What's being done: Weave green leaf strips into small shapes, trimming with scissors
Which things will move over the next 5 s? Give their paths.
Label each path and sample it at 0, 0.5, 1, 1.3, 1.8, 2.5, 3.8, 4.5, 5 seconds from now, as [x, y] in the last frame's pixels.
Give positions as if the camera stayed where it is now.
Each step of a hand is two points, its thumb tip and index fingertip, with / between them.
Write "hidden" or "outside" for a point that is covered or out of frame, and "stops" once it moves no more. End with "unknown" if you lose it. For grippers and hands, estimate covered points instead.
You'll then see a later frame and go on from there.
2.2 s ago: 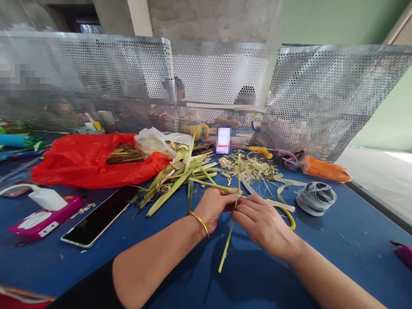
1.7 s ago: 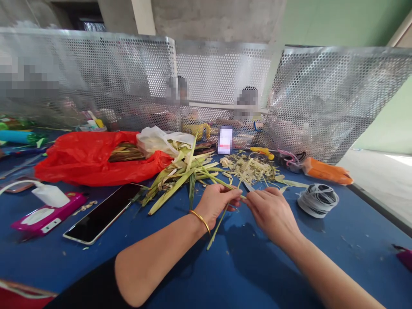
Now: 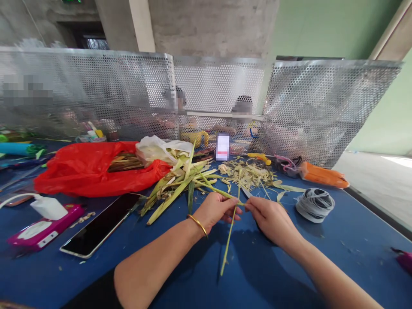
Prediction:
green leaf strip weaving: [236, 203] [237, 205] [239, 201] [239, 207] [237, 205] [235, 212] [243, 214] [239, 214] [248, 239]
left hand: [242, 200]/[242, 207] [244, 203]/[245, 208] [229, 183]/[242, 200] [243, 202]/[244, 204] [237, 196]/[241, 204] [241, 203]/[240, 201] [251, 214]/[248, 219] [244, 210]/[244, 218] [258, 222]/[253, 241]
right hand: [248, 205]/[249, 215] [251, 205]/[246, 209] [253, 199]/[245, 203] [252, 200]/[243, 204] [257, 193]/[251, 187] [237, 227]/[234, 239] [245, 199]/[251, 211] [246, 205]/[247, 212] [249, 200]/[251, 207]

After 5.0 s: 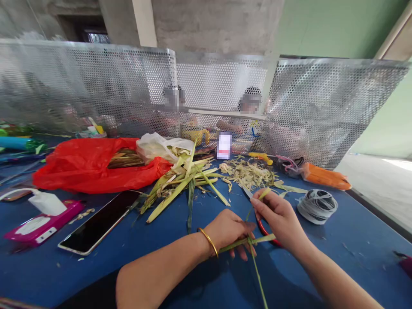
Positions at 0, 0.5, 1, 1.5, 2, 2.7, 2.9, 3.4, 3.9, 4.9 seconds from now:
green leaf strip weaving: [249, 239] [235, 206] [234, 208] [243, 207] [233, 199] [244, 208] [242, 209] [236, 202] [238, 204] [241, 208]
left hand: [260, 223]/[255, 242] [238, 199]/[241, 201] [239, 202]/[241, 199] [247, 203]/[246, 201] [235, 197]/[232, 194] [252, 214]/[251, 213] [254, 218]/[250, 215] [241, 202]/[238, 199] [243, 202]/[240, 201] [243, 208]/[240, 204]
right hand: [251, 200]/[253, 207] [246, 209]/[244, 213] [241, 215]/[237, 216] [249, 203]/[250, 209] [247, 211]/[239, 209] [251, 203]/[254, 212] [249, 202]/[250, 210] [245, 209]/[246, 218] [258, 192]/[253, 196] [252, 196]/[251, 207]

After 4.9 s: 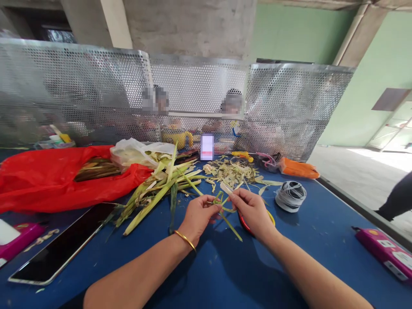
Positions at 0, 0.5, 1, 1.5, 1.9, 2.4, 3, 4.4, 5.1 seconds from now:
green leaf strip weaving: [221, 207] [221, 206] [221, 206] [219, 204] [223, 207] [224, 209] [220, 203] [229, 211] [228, 215]
left hand: [223, 206]/[220, 203] [225, 205]/[220, 203] [223, 205]/[222, 203] [222, 204]/[221, 203] [224, 211]/[226, 209] [223, 212]/[229, 208] [223, 203]/[222, 202] [229, 214]/[231, 213] [227, 219]/[232, 222]
right hand: [230, 194]/[230, 204] [228, 200]/[229, 210] [228, 201]/[231, 213] [230, 202]/[232, 212] [227, 200]/[229, 201] [226, 198]/[228, 206] [230, 200]/[225, 203] [235, 190]/[235, 197] [230, 210]/[225, 212]

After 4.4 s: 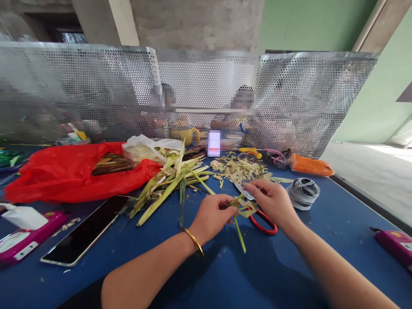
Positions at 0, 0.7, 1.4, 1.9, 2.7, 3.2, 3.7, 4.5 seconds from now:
green leaf strip weaving: [239, 207] [238, 210] [243, 216] [241, 214] [241, 213] [246, 221] [245, 222] [234, 208]
left hand: [239, 209]/[241, 209] [237, 214]/[241, 218] [248, 219]/[245, 221] [245, 216]/[246, 218] [244, 215]/[247, 215] [248, 227]/[253, 228] [253, 226]/[250, 233] [247, 209]/[243, 215]
right hand: [245, 185]/[244, 193] [239, 206]/[234, 208] [246, 204]/[246, 207] [245, 199]/[249, 203] [239, 191]/[242, 199] [253, 184]/[254, 188] [254, 183]/[255, 188] [237, 191]/[240, 199]

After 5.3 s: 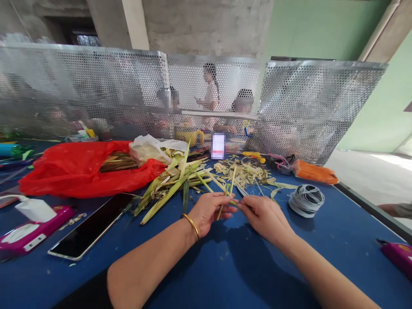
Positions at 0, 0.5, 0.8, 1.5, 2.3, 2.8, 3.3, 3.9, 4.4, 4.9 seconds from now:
green leaf strip weaving: [229, 200] [229, 202] [230, 201] [227, 196] [234, 206] [236, 210] [232, 204] [238, 216] [234, 212] [234, 207]
left hand: [236, 198]/[236, 198] [241, 205]/[238, 206] [241, 201]/[236, 205] [234, 197]/[233, 198] [241, 206]/[238, 206] [242, 208]/[240, 213] [242, 205]/[241, 213] [249, 218]/[247, 227] [245, 206]/[242, 217] [239, 199]/[241, 209]
right hand: [239, 204]/[244, 215] [229, 219]/[228, 221] [226, 225]/[229, 232] [234, 206]/[234, 200] [243, 193]/[242, 203] [250, 186]/[250, 198] [223, 191]/[222, 187] [230, 194]/[242, 203] [247, 202]/[246, 208] [259, 190]/[252, 187]

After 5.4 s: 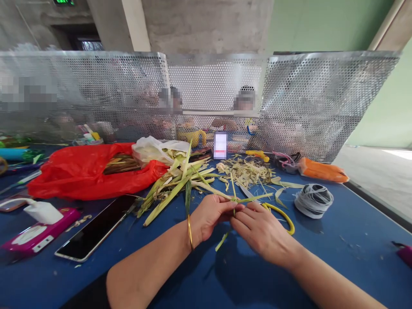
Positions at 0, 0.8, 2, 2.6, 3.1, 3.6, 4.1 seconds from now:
green leaf strip weaving: [234, 204] [234, 203] [240, 213] [245, 224] [236, 206] stops
left hand: [245, 206]/[243, 206] [241, 203]/[237, 207] [247, 208]/[248, 218] [258, 227]/[254, 241] [246, 205]/[243, 205] [240, 199]/[241, 200] [242, 202]/[239, 204]
right hand: [234, 225]/[235, 231] [247, 204]/[251, 215] [252, 191]/[259, 209] [243, 205]/[244, 214] [235, 226]/[235, 230] [242, 217]/[233, 207] [250, 202]/[251, 211]

